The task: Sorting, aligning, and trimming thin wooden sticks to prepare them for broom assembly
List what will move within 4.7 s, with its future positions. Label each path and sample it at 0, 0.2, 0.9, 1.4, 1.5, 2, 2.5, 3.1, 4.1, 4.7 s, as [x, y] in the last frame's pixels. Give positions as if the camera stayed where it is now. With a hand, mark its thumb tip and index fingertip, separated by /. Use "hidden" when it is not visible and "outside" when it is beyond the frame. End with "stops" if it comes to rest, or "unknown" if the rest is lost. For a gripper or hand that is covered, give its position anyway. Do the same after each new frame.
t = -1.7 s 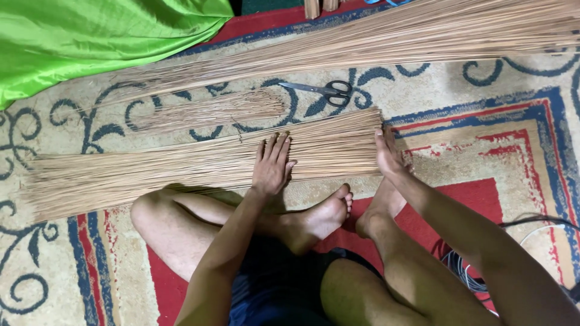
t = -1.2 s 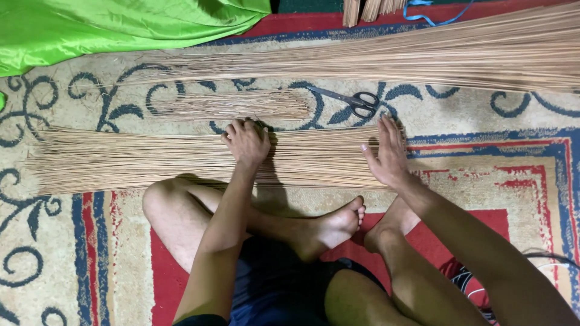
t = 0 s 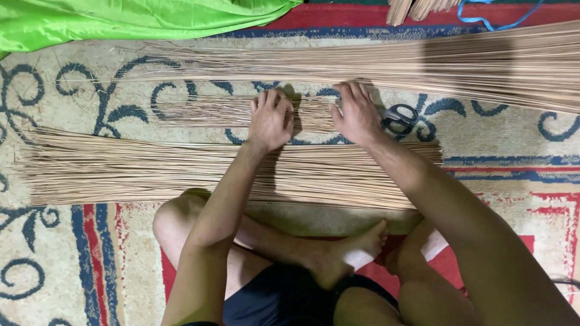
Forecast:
pair of long thin sticks: hidden hidden hidden hidden hidden [316, 118] [357, 148] [353, 157] [310, 166] [273, 169]
left hand: [290, 120]/[287, 114] [286, 93]/[285, 87] [282, 79]/[287, 69] [291, 74]/[289, 73] [292, 75]/[289, 74] [302, 120]/[300, 123] [356, 154]/[351, 153] [343, 169]/[340, 161] [371, 172]/[366, 170] [392, 168]/[389, 167]
right hand: [331, 109]/[332, 89] [325, 90]/[325, 78] [318, 73]/[319, 70] [321, 77]/[322, 75] [321, 77]/[323, 74] [338, 123]/[338, 122] [366, 151]/[367, 149] [402, 163]/[401, 161] [391, 169]/[390, 166] [437, 169]/[432, 167]

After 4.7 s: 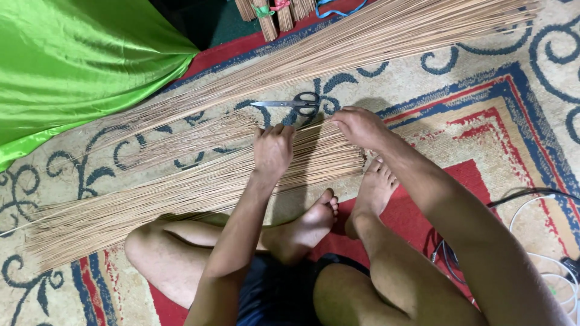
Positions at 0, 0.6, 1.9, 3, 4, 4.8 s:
pair of long thin sticks: [195, 167] [194, 174] [193, 175] [199, 175] [203, 176] [204, 178]
left hand: [293, 135]/[291, 136] [270, 148]/[269, 149] [272, 153]/[272, 152] [282, 151]/[281, 150] [280, 155]/[279, 154] [283, 158]/[284, 157]
right hand: [336, 125]/[334, 125] [344, 140]/[344, 138] [339, 142]/[341, 140] [344, 143]/[347, 146] [360, 142]/[360, 132] [361, 146]/[358, 141]

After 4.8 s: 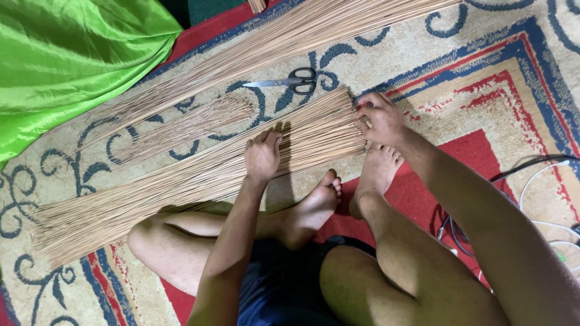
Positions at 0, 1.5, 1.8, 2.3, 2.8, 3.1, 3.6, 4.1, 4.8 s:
pair of long thin sticks: [199, 166] [203, 167] [204, 171] [200, 168] [193, 155] [207, 150] [232, 140] [273, 130] [309, 123]
left hand: [280, 140]/[281, 139] [286, 120]/[288, 118] [288, 120]/[290, 119] [288, 124]/[289, 128] [297, 134]/[298, 135] [269, 136]/[274, 135] [275, 134]/[276, 136] [283, 136]/[287, 136] [282, 136]/[288, 136]
right hand: [361, 121]/[358, 116] [340, 92]/[345, 78] [341, 89]/[348, 75] [347, 91]/[351, 80] [318, 133]/[312, 130] [340, 122]/[336, 123] [330, 121]/[324, 121] [314, 126]/[308, 128] [316, 126]/[312, 126]

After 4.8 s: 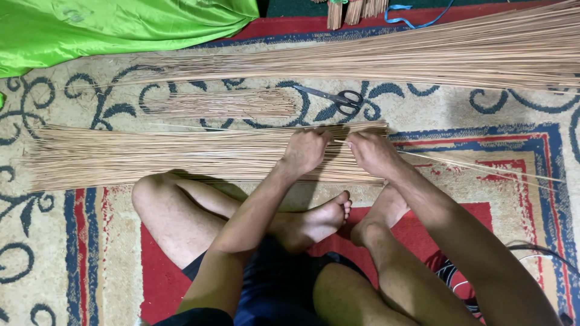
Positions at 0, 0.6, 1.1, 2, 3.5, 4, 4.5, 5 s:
black-handled scissors: [333, 98] [333, 98] [333, 98] [333, 98] [300, 99] [291, 111] [292, 110] [288, 109]
pair of long thin sticks: [349, 143] [378, 149] [385, 148] [404, 164] [391, 172] [398, 178] stops
left hand: [321, 145]/[325, 148] [322, 146]/[328, 148] [300, 145]/[304, 144] [281, 127]/[281, 113] [271, 121]/[275, 111] [278, 121]/[283, 114] stops
right hand: [354, 148]/[350, 147] [344, 148]/[342, 149] [380, 155]/[378, 156] [321, 140]/[318, 146] [302, 122]/[313, 113] [308, 123]/[320, 119] [307, 122]/[322, 114] [303, 115]/[314, 109]

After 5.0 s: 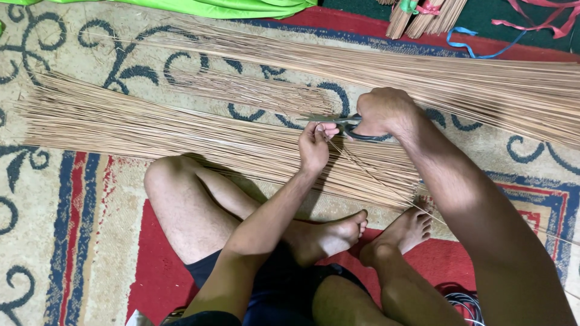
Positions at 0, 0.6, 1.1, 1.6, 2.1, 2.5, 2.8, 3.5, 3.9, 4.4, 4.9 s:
black-handled scissors: [341, 120] [337, 106] [385, 121] [393, 121] stops
pair of long thin sticks: [430, 215] [428, 212] [426, 206] [436, 186] [465, 193] [419, 169] [402, 169] [358, 155] [305, 142] [266, 136] [260, 139]
left hand: [319, 127]/[326, 123] [309, 128]/[315, 120] [308, 123]/[314, 115] [272, 102]/[276, 92] [358, 154]/[358, 147] [306, 142]/[306, 139] [363, 164]/[361, 160] [339, 158]/[333, 156] [340, 161]/[338, 160] [318, 151]/[316, 150] [310, 158]/[309, 155]
right hand: [357, 133]/[368, 127] [356, 126]/[362, 118] [394, 131]/[397, 130] [374, 153]/[369, 156] [370, 157]/[367, 159] [413, 172]/[406, 172] [387, 169]/[380, 167] [388, 170]/[386, 167] [397, 169]/[389, 166] [430, 174]/[423, 169] [416, 182]/[417, 178]

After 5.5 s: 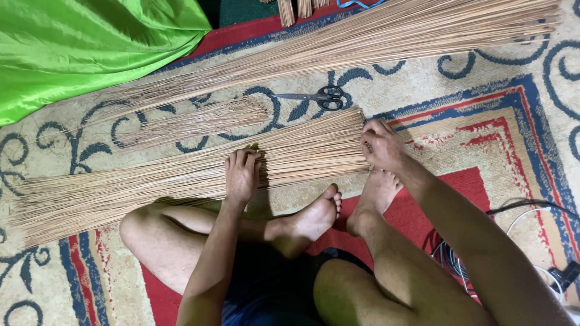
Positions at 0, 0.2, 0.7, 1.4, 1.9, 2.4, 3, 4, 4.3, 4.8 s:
left hand: [259, 165]/[258, 158] [260, 166]/[259, 159] [263, 164]/[261, 158] [208, 106]/[196, 98] [210, 105]/[204, 108] [210, 106]/[208, 107] [207, 108]/[205, 106] [239, 149]/[237, 151] [269, 140]/[271, 141] [263, 144]/[260, 145]
right hand: [363, 144]/[363, 142] [362, 145]/[363, 143] [362, 143]/[365, 142] [263, 97]/[265, 95] [235, 81]/[237, 77] [230, 76]/[230, 72] [224, 78]/[227, 75] [312, 122]/[309, 121] [293, 135]/[290, 134] [314, 134]/[310, 132]

